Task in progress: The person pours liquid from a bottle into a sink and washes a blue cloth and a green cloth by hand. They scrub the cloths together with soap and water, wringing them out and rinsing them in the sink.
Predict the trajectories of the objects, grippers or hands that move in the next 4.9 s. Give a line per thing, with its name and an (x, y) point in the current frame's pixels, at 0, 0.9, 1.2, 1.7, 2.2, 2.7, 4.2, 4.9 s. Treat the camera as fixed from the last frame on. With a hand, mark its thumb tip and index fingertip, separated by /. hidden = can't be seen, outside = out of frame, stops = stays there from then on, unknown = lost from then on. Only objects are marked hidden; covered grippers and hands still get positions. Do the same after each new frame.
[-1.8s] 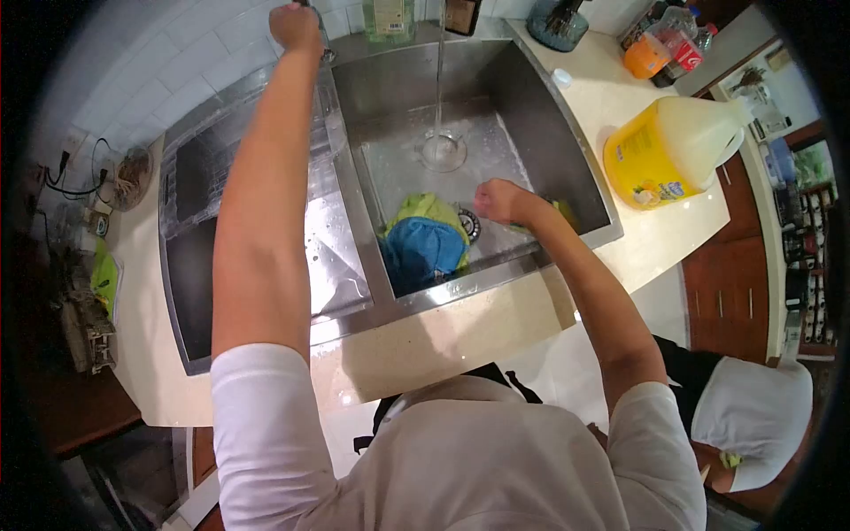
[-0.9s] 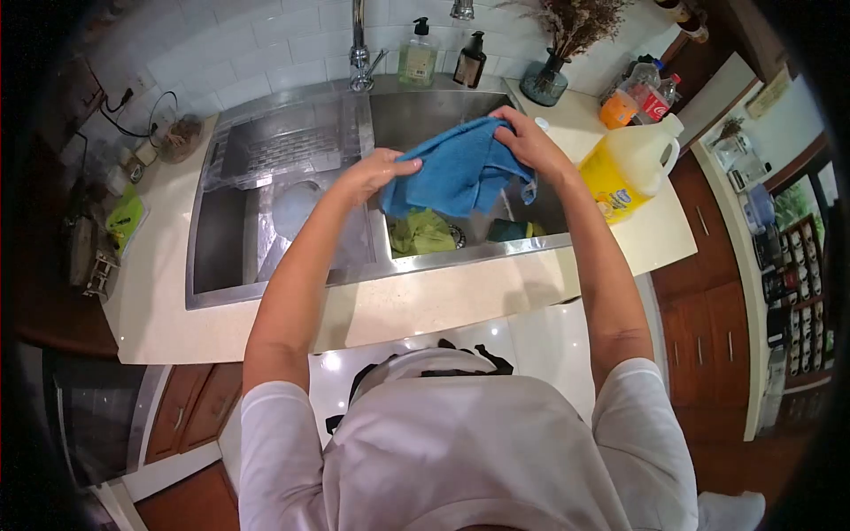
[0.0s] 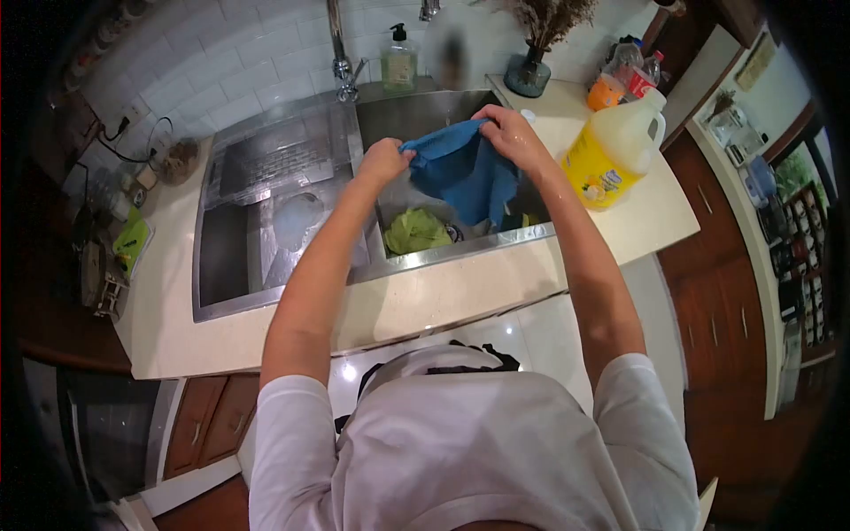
blue cloth: (465, 169) (425, 199) (412, 195) (431, 193) (512, 154) (513, 150) (494, 167) (492, 170)
jug of yellow dish soap: (614, 151) (614, 151) (614, 151) (611, 156) (613, 167) (595, 171) (579, 173) (576, 176)
left hand: (412, 153)/(401, 154) (424, 166)/(429, 171) (441, 170)/(430, 178) (439, 145)/(438, 143) (556, 98)/(560, 109) (539, 114)/(541, 121) (521, 144)/(519, 136) (504, 134)/(508, 135)
right hand: (484, 123)/(476, 116) (335, 70)/(344, 63) (365, 81)/(376, 59) (661, 122)/(652, 123) (620, 110)/(618, 110) (569, 123)/(572, 122) (536, 134)/(539, 131) (529, 140)/(533, 135)

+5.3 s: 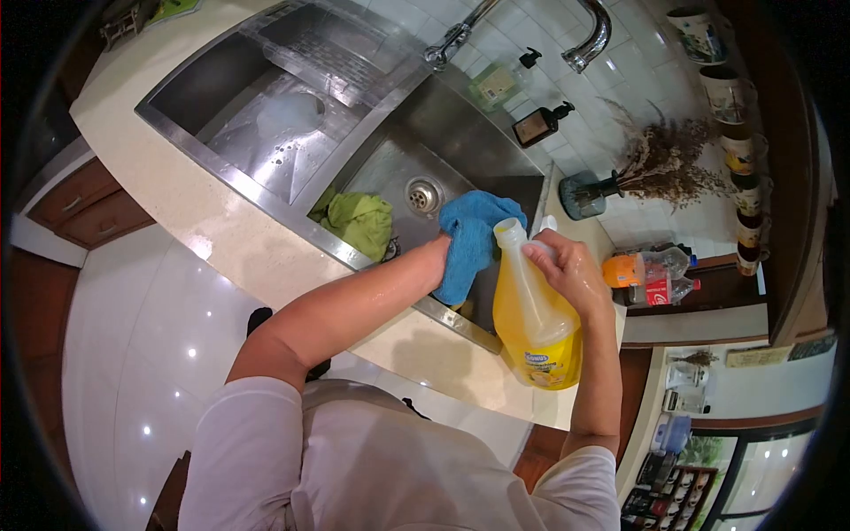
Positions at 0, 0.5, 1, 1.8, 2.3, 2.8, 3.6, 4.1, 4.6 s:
blue cloth: (473, 235) (471, 239) (493, 242) (510, 247) (432, 225) (443, 256) (423, 221) (478, 218) (435, 232)
jug of yellow dish soap: (537, 312) (541, 311) (547, 322) (596, 312) stops
left hand: (515, 225)/(516, 226) (522, 215)/(534, 228) (529, 209)/(540, 217) (547, 215)/(558, 230) (423, 177)/(445, 190) (469, 211)/(477, 231) (443, 194)/(445, 207) (456, 184)/(450, 198) (450, 163)/(456, 182)
right hand: (529, 245)/(538, 246) (544, 247)/(548, 247) (555, 261)/(561, 263) (671, 342)/(693, 343) (508, 219)/(486, 214) (445, 183)/(431, 200) (446, 224)/(456, 228) (482, 198)/(473, 206) (458, 244)/(453, 238)

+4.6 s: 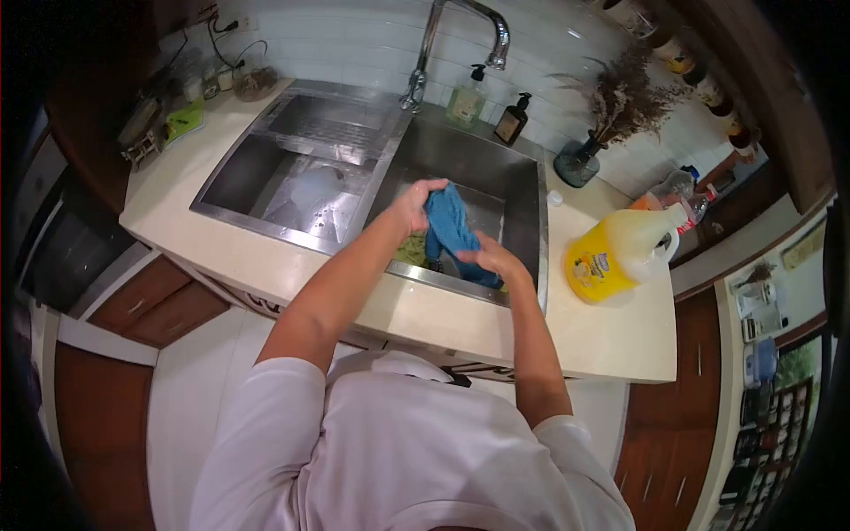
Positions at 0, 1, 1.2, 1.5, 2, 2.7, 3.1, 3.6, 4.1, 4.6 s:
blue cloth: (453, 230) (462, 225) (458, 212) (407, 193) (421, 194) (428, 207) (444, 207) (459, 228) (469, 237) (457, 232)
left hand: (444, 175)/(454, 188) (432, 250)/(430, 239) (425, 198)/(424, 205) (414, 167)/(429, 174) (433, 182)/(427, 194) (442, 186)/(455, 193) (446, 196)/(458, 203) (472, 189)/(481, 201) (501, 208)/(496, 208) (428, 166)/(444, 185)
right hand: (473, 232)/(471, 232) (507, 179)/(502, 200) (499, 182)/(496, 189) (392, 211)/(404, 200) (407, 182)/(416, 188) (406, 210)/(424, 198) (424, 195)/(435, 202) (471, 209)/(485, 208) (493, 228)/(483, 204) (482, 248)/(482, 242)

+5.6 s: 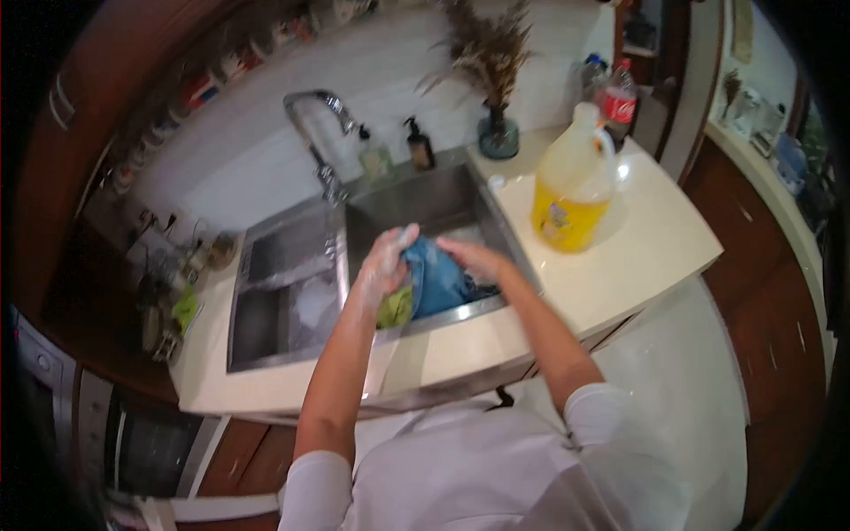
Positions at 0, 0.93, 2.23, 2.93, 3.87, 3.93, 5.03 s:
blue cloth: (434, 276) (431, 277) (428, 287) (389, 316) (406, 308) (410, 286) (389, 297)
left hand: (415, 227)/(416, 234) (396, 233)/(416, 243) (395, 243)/(412, 247) (399, 245)/(410, 246) (374, 251)/(371, 260) (391, 248)/(394, 254) (379, 243)/(388, 251)
right hand: (443, 241)/(436, 252) (427, 242)/(436, 241) (364, 276)/(372, 278) (374, 247)/(382, 251) (382, 254)/(390, 259) (379, 257)/(388, 261) (342, 283)/(350, 279)

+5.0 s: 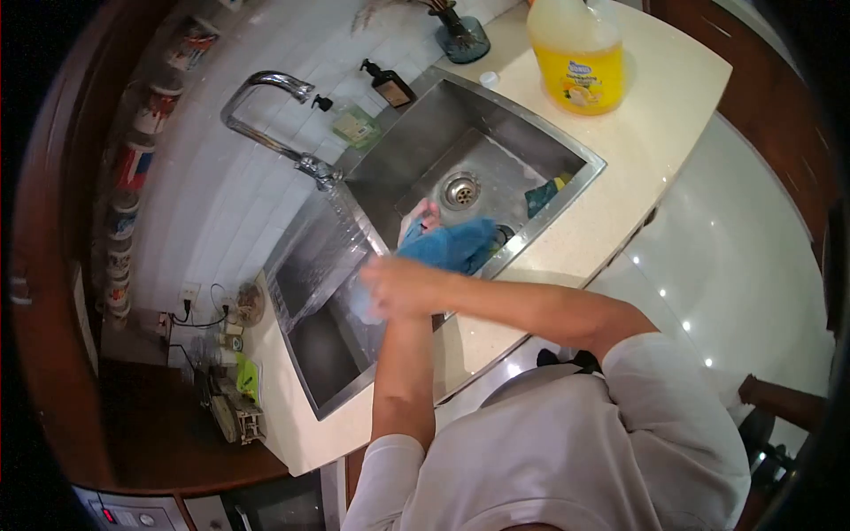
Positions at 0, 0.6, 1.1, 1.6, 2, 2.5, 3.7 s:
blue cloth: (449, 247) (463, 215) (463, 218) (463, 227) (438, 231) (459, 233) (461, 231)
left hand: (405, 195)/(419, 198) (413, 188)/(437, 189) (428, 183)/(432, 189) (458, 208)/(465, 204) (356, 177)/(377, 181) (429, 183)/(433, 180) (426, 189)/(439, 189)
right hand: (388, 261)/(395, 251) (424, 161)/(441, 169) (396, 205)/(405, 203) (413, 177)/(439, 178) (396, 198)/(414, 207) (394, 202)/(404, 202) (398, 198)/(410, 196)

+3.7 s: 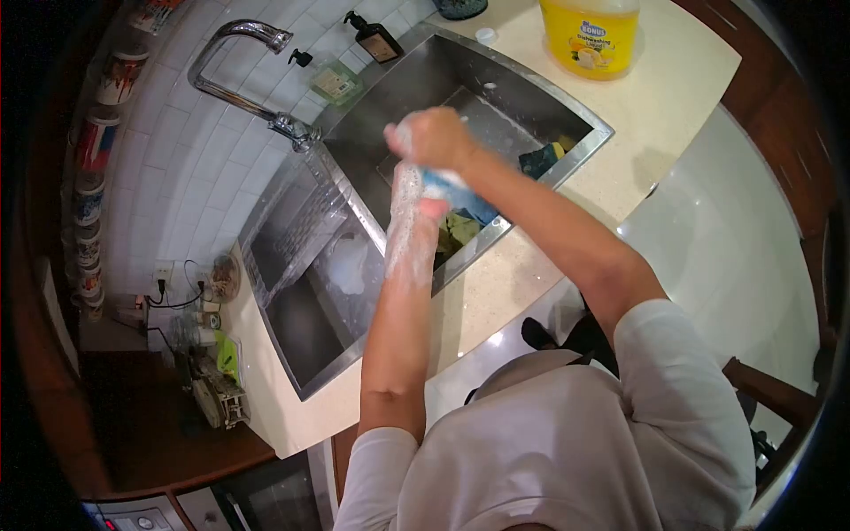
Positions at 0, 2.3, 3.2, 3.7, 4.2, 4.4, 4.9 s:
blue cloth: (456, 194) (481, 143) (426, 178) (470, 197) (420, 172) (447, 206) (444, 203)
left hand: (417, 147)/(431, 147) (430, 105)/(441, 100) (345, 143)/(370, 151) (409, 139)/(415, 130) (352, 143)/(369, 144) (381, 150)/(397, 148) (403, 148)/(423, 145)
right hand: (386, 157)/(398, 155) (410, 126)/(422, 126) (431, 147)/(435, 147) (383, 155)/(396, 154) (427, 128)/(438, 143) (399, 178)/(402, 174) (386, 166)/(405, 164)

